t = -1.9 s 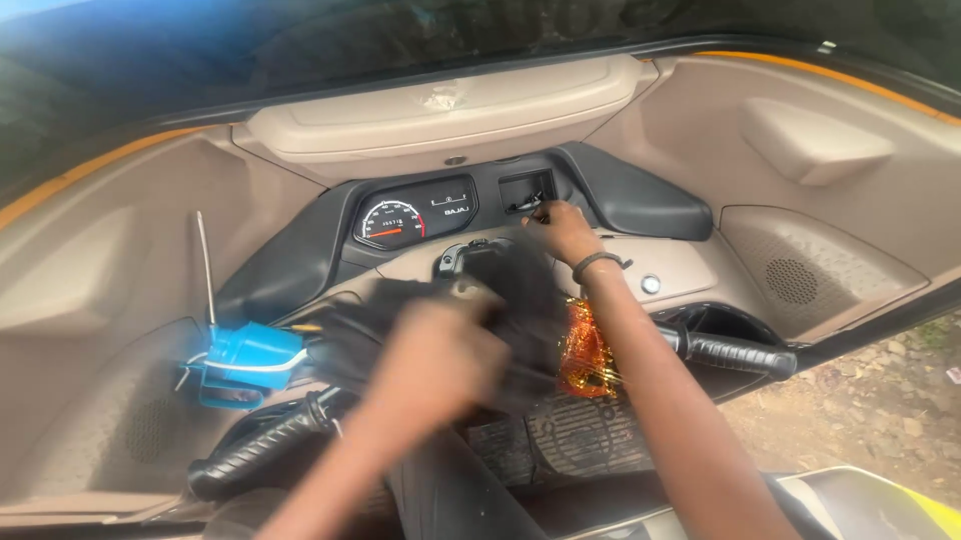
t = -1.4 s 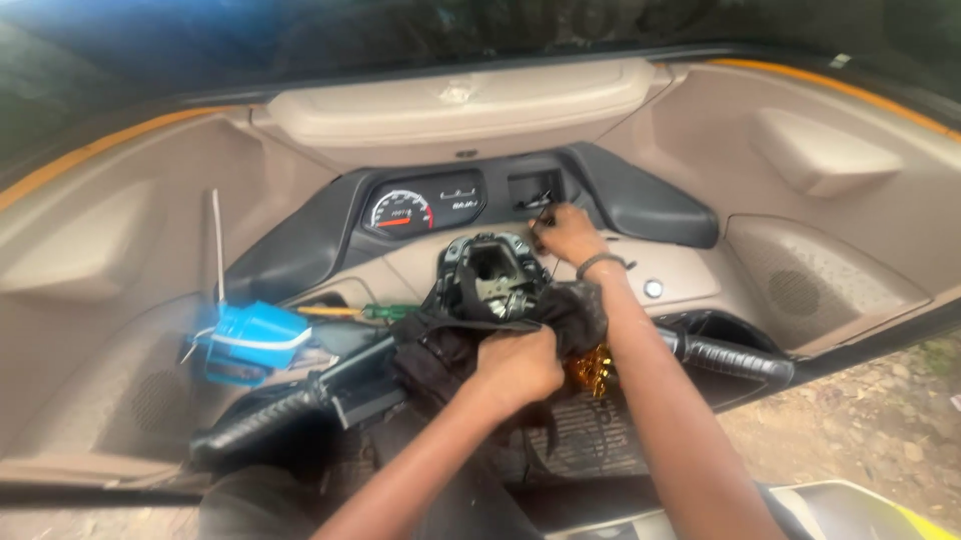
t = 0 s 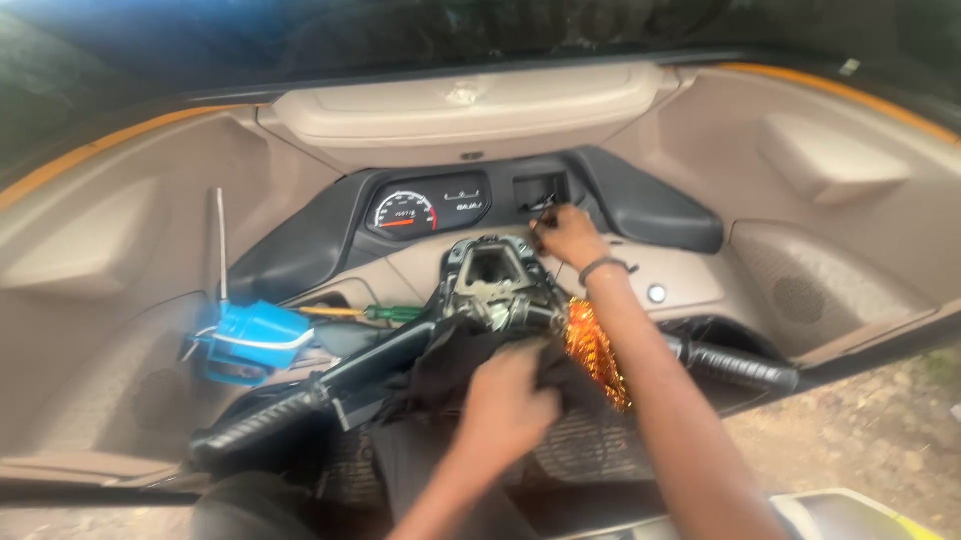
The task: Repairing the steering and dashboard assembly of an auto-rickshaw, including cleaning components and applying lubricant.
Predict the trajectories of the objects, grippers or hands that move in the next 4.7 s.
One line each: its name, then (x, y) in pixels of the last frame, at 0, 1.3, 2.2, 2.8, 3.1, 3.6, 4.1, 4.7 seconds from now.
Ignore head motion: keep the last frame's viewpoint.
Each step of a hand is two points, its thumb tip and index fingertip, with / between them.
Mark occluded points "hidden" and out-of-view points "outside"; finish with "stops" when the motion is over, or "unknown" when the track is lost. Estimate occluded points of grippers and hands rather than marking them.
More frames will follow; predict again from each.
black cleaning cloth: (473, 375) (494, 358) (500, 491) (468, 307) (464, 512) (497, 298) (502, 306) (481, 253)
left hand: (542, 387)/(546, 339) (469, 316)/(455, 283) (470, 494)/(456, 492) (471, 394)/(466, 321) (470, 460)/(467, 435) (334, 400)/(348, 376) (179, 371)/(199, 401) (209, 340)/(225, 349)
right hand: (532, 222)/(538, 232) (534, 220)/(540, 228) (537, 217)/(545, 212) (476, 313)/(476, 301) (475, 456)/(473, 432) (470, 281)/(498, 248) (519, 316)/(538, 325) (503, 276)/(535, 267)

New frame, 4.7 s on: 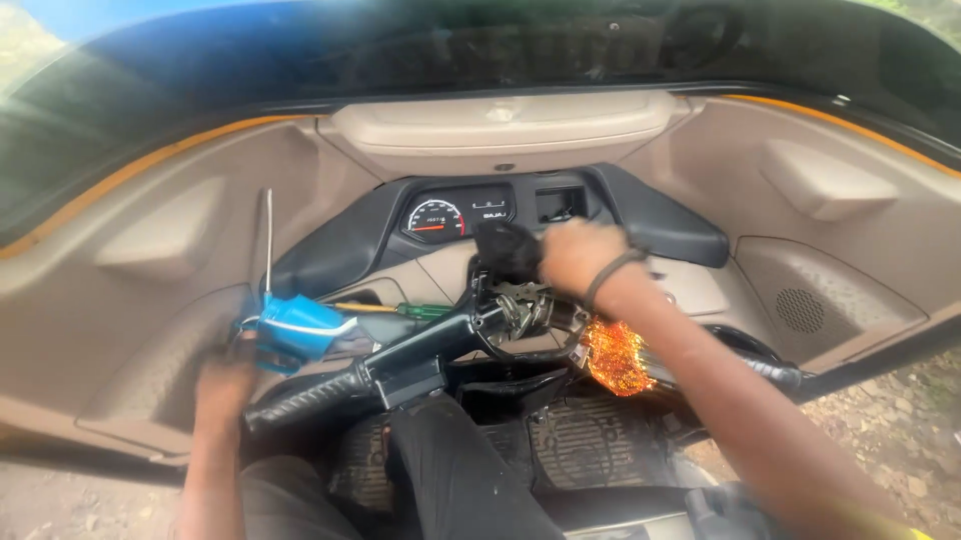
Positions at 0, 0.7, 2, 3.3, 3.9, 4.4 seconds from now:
blue oil can with long spout: (300, 330) (290, 331) (234, 362) (442, 504) (437, 501) (447, 505)
black ribbed throttle grip: (758, 366) (758, 366) (758, 366) (728, 373) stops
left hand: (245, 330)/(256, 342) (237, 322)/(247, 331) (152, 415)/(152, 452) (418, 472)/(413, 489) (416, 479)/(395, 472) (425, 475)/(410, 471)
right hand: (532, 272)/(558, 266) (484, 296)/(501, 296) unknown

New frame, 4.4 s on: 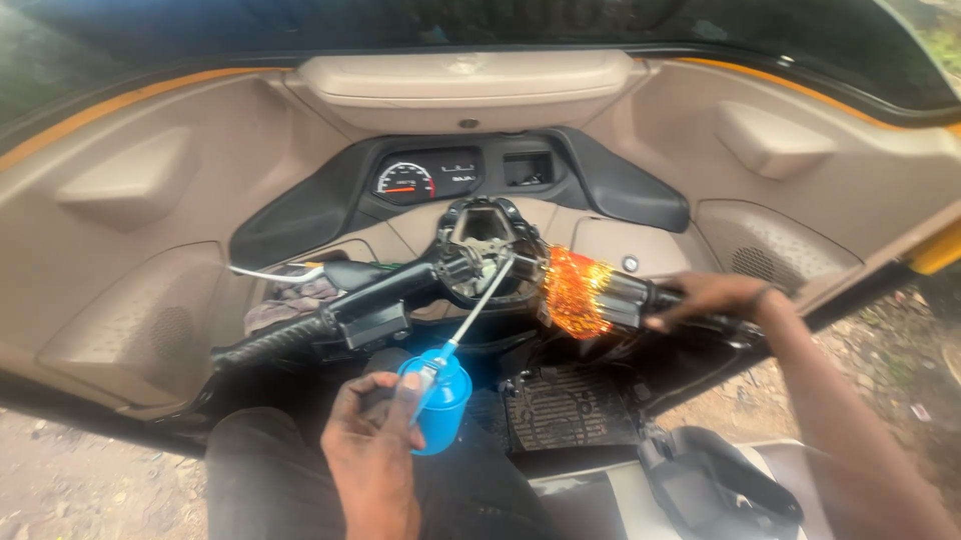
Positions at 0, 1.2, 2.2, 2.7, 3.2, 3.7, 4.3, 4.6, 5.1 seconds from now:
blue oil can with long spout: (434, 399) (429, 391) (437, 384) (434, 390) (432, 402) (430, 413) (346, 308) (392, 360) (409, 353)
black ribbed throttle grip: (703, 315) (706, 313) (684, 299) (701, 310) (710, 315) (709, 320) (705, 317) (713, 318) (716, 319)
left hand: (416, 379)/(402, 378) (407, 363)/(396, 354) (420, 361)/(414, 358) (413, 359)/(406, 355) (409, 366)/(402, 362) (401, 370)/(390, 369) (326, 238)/(312, 262) (361, 283)/(346, 316) (379, 282)/(363, 317)
right hand: (654, 323)/(649, 306) (650, 334)/(643, 318) (636, 321)/(634, 305) (649, 333)/(642, 321) (654, 339)/(647, 323) (653, 342)/(652, 332) (670, 293)/(667, 287) (661, 338)/(661, 305) (674, 310)/(677, 297)

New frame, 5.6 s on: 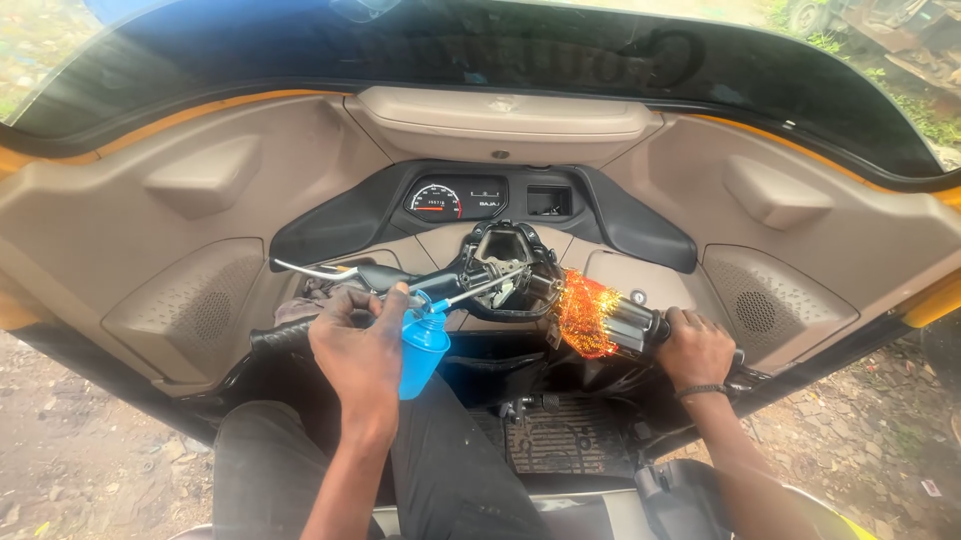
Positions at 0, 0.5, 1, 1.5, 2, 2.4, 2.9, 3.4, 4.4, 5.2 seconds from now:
blue oil can with long spout: (419, 348) (428, 355) (432, 355) (434, 351) (439, 368) (441, 377) (436, 388) (434, 402) (448, 402) (454, 412)
left hand: (401, 286)/(387, 317) (404, 298)/(386, 307) (415, 305)/(393, 305) (429, 303)/(402, 314) (434, 327)/(408, 318) (437, 337)/(414, 325) (428, 358)/(411, 347) (418, 367)/(404, 367) (417, 385)/(410, 396) (427, 396)/(412, 394)

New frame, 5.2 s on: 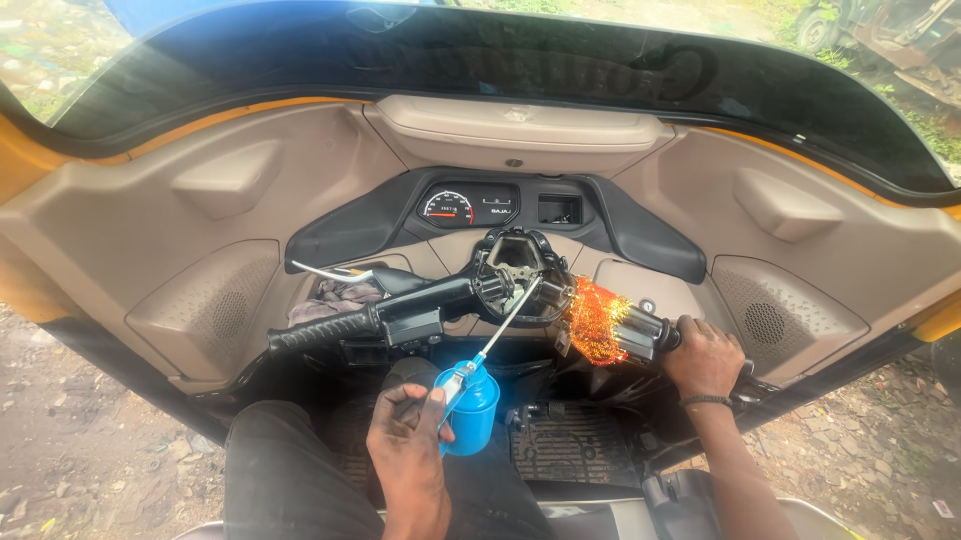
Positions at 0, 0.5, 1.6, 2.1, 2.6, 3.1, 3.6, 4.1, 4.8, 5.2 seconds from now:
blue oil can with long spout: (467, 408) (475, 411) (489, 416) (490, 416) (497, 421) (499, 428) (495, 430) (394, 285) (427, 187) (431, 201)
black ribbed throttle grip: (709, 355) (707, 355) (708, 352) (706, 352) (705, 355) (710, 361) (701, 343) (686, 316) (689, 334) (710, 396)
left hand: (441, 391)/(426, 389) (458, 405)/(446, 404) (481, 409)/(468, 411) (481, 415)/(469, 413) (488, 416)/(477, 420) (491, 419)/(476, 419) (480, 431)/(489, 452) (382, 219)/(377, 217) (420, 168)/(414, 173) (423, 188)/(418, 195)
right hand: (670, 328)/(680, 334) (668, 329)/(680, 336) (670, 330)/(680, 334) (667, 328)/(679, 335) (668, 328)/(680, 337) (669, 344)/(678, 338) (659, 340)/(668, 330) (652, 345)/(636, 311) (654, 345)/(662, 325) (681, 412)/(677, 384)

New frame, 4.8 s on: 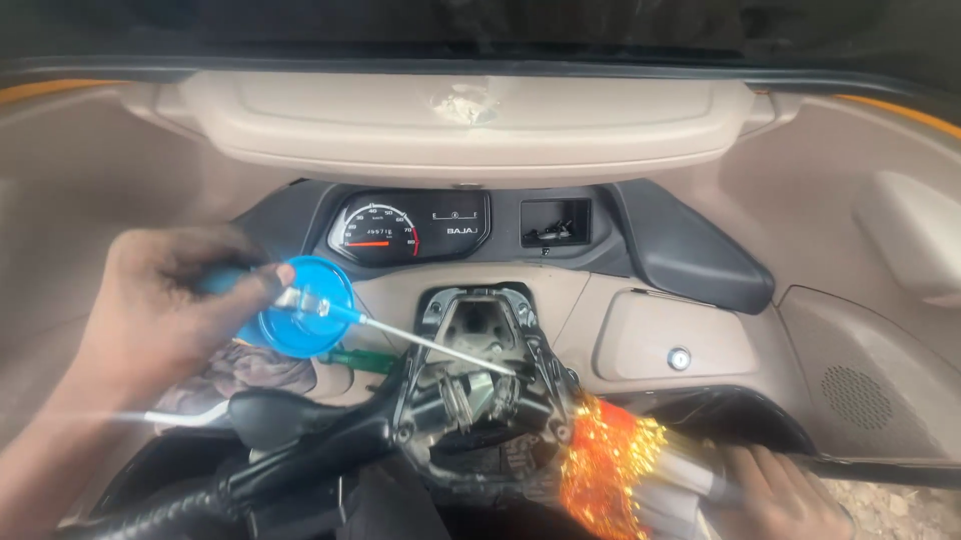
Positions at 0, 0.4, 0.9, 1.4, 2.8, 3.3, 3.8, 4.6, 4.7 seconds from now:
blue oil can with long spout: (300, 306) (324, 301) (318, 313) (314, 324) (271, 332) (276, 320) stops
black ribbed throttle grip: (784, 507) (783, 511) (802, 512) (761, 484) hidden hidden hidden hidden hidden
left hand: (273, 278)/(270, 275) (302, 286)/(300, 288) (290, 287)/(284, 294) (296, 294)/(290, 301) (271, 280)/(268, 282) (276, 290)/(270, 295) (275, 290)/(269, 294) (275, 286)/(270, 270) (277, 284)/(274, 267)
right hand: (713, 471)/(728, 438) (734, 511)/(729, 455) (733, 525)/(732, 457) (664, 400)/(648, 348) (466, 379)/(475, 361) (467, 386)/(474, 372) (461, 384)/(468, 369) stops

